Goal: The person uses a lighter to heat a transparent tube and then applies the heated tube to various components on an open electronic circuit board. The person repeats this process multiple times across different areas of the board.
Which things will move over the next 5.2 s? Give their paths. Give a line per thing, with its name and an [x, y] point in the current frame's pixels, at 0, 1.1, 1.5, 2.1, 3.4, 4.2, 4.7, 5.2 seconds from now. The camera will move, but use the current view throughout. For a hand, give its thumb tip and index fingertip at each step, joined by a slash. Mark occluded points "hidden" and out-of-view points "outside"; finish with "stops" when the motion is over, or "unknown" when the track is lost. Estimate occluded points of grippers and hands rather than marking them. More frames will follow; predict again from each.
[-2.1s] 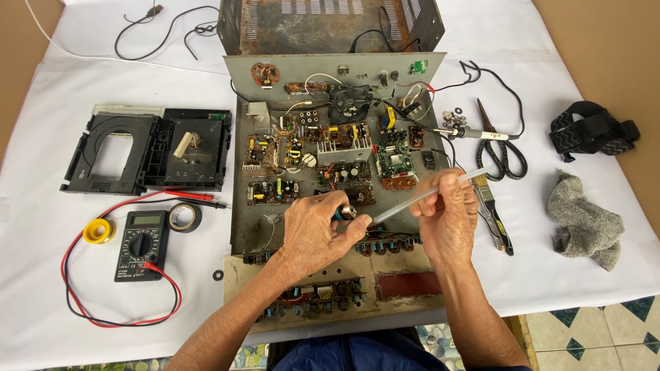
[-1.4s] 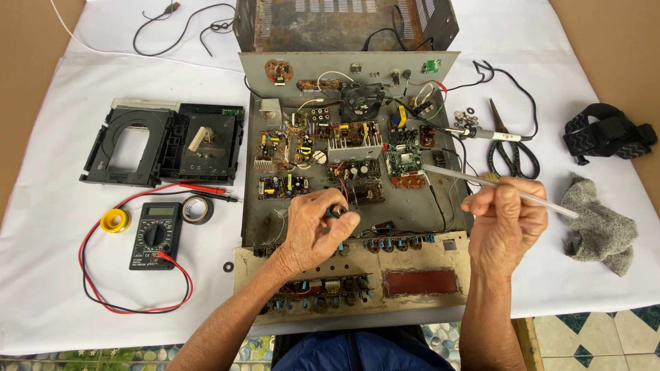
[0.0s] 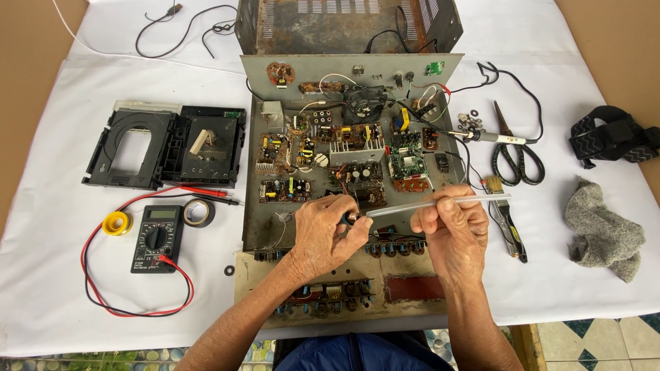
translucent glue stick (tube): [438, 203] [452, 204] [464, 206] [438, 199] [441, 195] [432, 196] [429, 195] [435, 195]
left hand: [369, 215]/[354, 226] [378, 221]/[357, 228] [373, 215]/[354, 235] [367, 222]/[352, 235] [359, 216]/[355, 228] [360, 217]/[351, 228] [364, 216]/[357, 219] [361, 224]/[353, 213]
right hand: [447, 200]/[439, 197] [460, 201]/[449, 197] [466, 204]/[459, 201] [449, 191]/[438, 191] [449, 190]/[441, 189] [438, 191]/[429, 191] [435, 190]/[428, 191] [449, 189]/[439, 188]

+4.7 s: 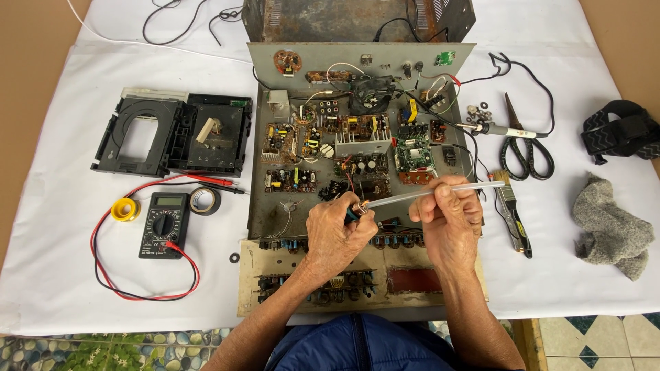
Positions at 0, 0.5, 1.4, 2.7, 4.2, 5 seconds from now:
translucent glue stick (tube): [436, 191] [442, 191] [494, 168] [453, 183] [436, 176] [432, 182]
blue lighter: [353, 213] [350, 210] [218, 231] [213, 244] stops
left hand: [369, 210]/[361, 213] [365, 218]/[357, 206] [230, 235]/[214, 224] [357, 185]/[358, 174] [356, 159]/[361, 151] [356, 145]/[361, 137]
right hand: [442, 186]/[435, 186] [457, 185]/[447, 184] [495, 165]/[491, 161] [431, 177]/[430, 172] [416, 172]/[413, 169] [416, 179]/[412, 174]

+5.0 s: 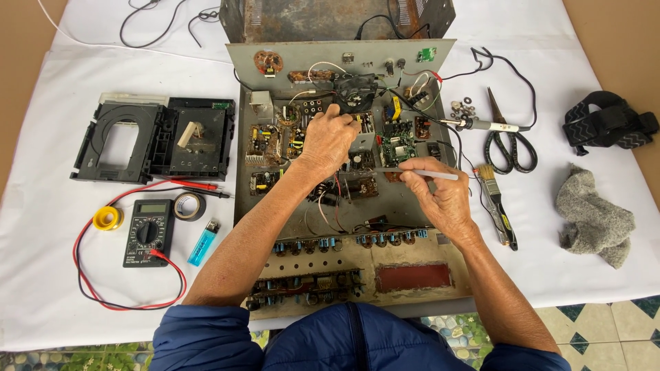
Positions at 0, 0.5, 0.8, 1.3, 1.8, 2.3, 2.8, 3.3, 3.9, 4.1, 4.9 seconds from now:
translucent glue stick (tube): [421, 172] [425, 185] [393, 191] [386, 185] [389, 186] [415, 179] [388, 173] [396, 144] [373, 130] [372, 133] [384, 139]
left hand: [346, 139]/[350, 131] [344, 139]/[353, 126] [344, 134]/[353, 123] [345, 135]/[354, 124] [347, 138]/[356, 124] [344, 140]/[353, 126] [349, 137]/[355, 133] [350, 144]/[354, 139] [346, 139]/[348, 138] [328, 140]/[328, 138] [333, 145]/[329, 146]
right hand: [405, 169]/[402, 165] [407, 180]/[398, 173] [385, 192]/[372, 186] [375, 185]/[365, 180] [379, 183]/[366, 178] [404, 178]/[393, 177] [389, 171]/[384, 173] [401, 145]/[392, 141] [371, 135]/[365, 125] [368, 138]/[363, 130] [369, 142]/[370, 142]

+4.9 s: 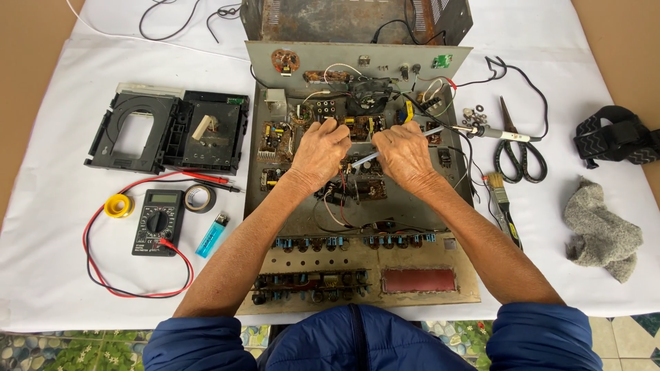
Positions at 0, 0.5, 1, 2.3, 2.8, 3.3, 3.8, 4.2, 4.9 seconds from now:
translucent glue stick (tube): [397, 145] [403, 143] [384, 161] [443, 169] [466, 153] [496, 185] [441, 183] [418, 178] [423, 186]
blue lighter: [211, 236] [211, 236] [211, 236] [211, 236] [211, 236] [211, 236] [209, 237] [195, 236] [314, 239]
left hand: [346, 149]/[341, 150] [354, 148]/[358, 141] [356, 157]/[357, 145] [350, 157]/[356, 149] [346, 147]/[352, 139] [203, 213]/[207, 211] [210, 238]/[203, 226] [201, 234]/[196, 227] [327, 237]/[340, 231]
right hand: [381, 147]/[383, 147] [384, 141]/[377, 139] [383, 151]/[375, 147] [425, 173]/[422, 166] [441, 143]/[429, 142] [479, 179]/[467, 155] [438, 187]/[436, 177] [434, 176]/[422, 173] [431, 185]/[417, 179]

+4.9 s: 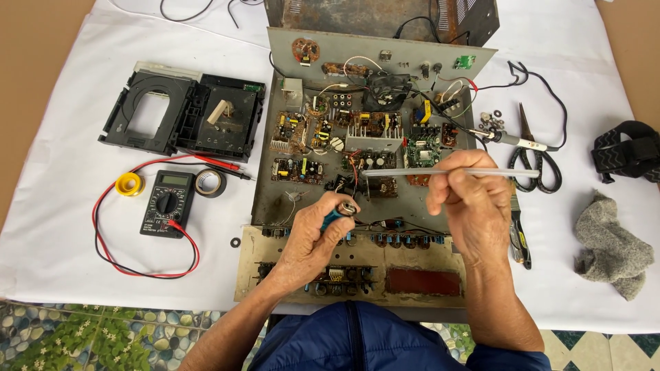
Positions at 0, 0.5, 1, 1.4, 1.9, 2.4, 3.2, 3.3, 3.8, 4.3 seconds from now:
translucent glue stick (tube): [450, 172] [474, 187] [461, 184] [455, 185] [448, 183] [445, 182] [526, 174] [522, 172] [510, 168] [460, 139]
blue lighter: [336, 216] [355, 219] [357, 218] [360, 213] [359, 210] [357, 210] [214, 207] [216, 212] [221, 214] [222, 214]
left hand: [347, 218]/[361, 213] [374, 212]/[368, 233] [378, 203]/[364, 226] [379, 214]/[368, 222] [381, 216]/[366, 218] [386, 218]/[374, 209] [224, 203]/[209, 190] [229, 213]/[211, 202] [227, 219]/[214, 211] [231, 217]/[218, 208]
right hand: [459, 171]/[444, 166] [462, 180]/[466, 179] [468, 172]/[464, 186] [460, 172]/[458, 188] [455, 169]/[454, 186] [449, 168]/[448, 183] [546, 166]/[538, 181] [542, 166]/[535, 179] [521, 159]/[525, 169] [459, 133]/[454, 133]

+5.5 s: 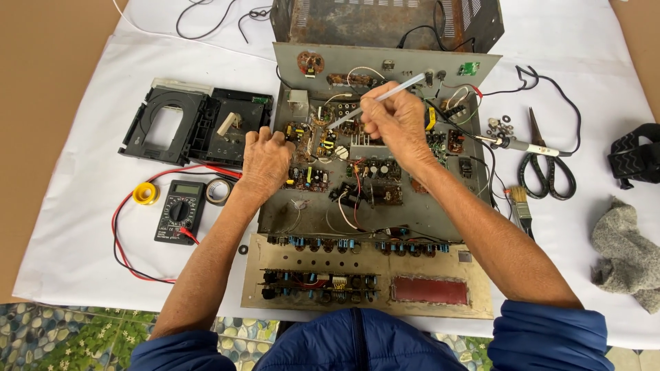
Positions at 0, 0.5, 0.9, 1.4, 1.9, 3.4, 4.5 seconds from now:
translucent glue stick (tube): [377, 99] [345, 116] [349, 116] [493, 130] [541, 196] [494, 188] [494, 183]
left hand: [281, 160]/[286, 154] [288, 156]/[293, 153] [290, 155]/[293, 152] [349, 148]/[352, 141] [425, 201]/[431, 180] [443, 184]/[440, 185] [443, 173]/[445, 177]
right hand: [365, 100]/[364, 100] [332, 120]/[332, 117] [337, 121]/[336, 118] [481, 128]/[478, 124] [534, 188]/[534, 188] [484, 184]/[484, 181] [477, 179]/[476, 178]

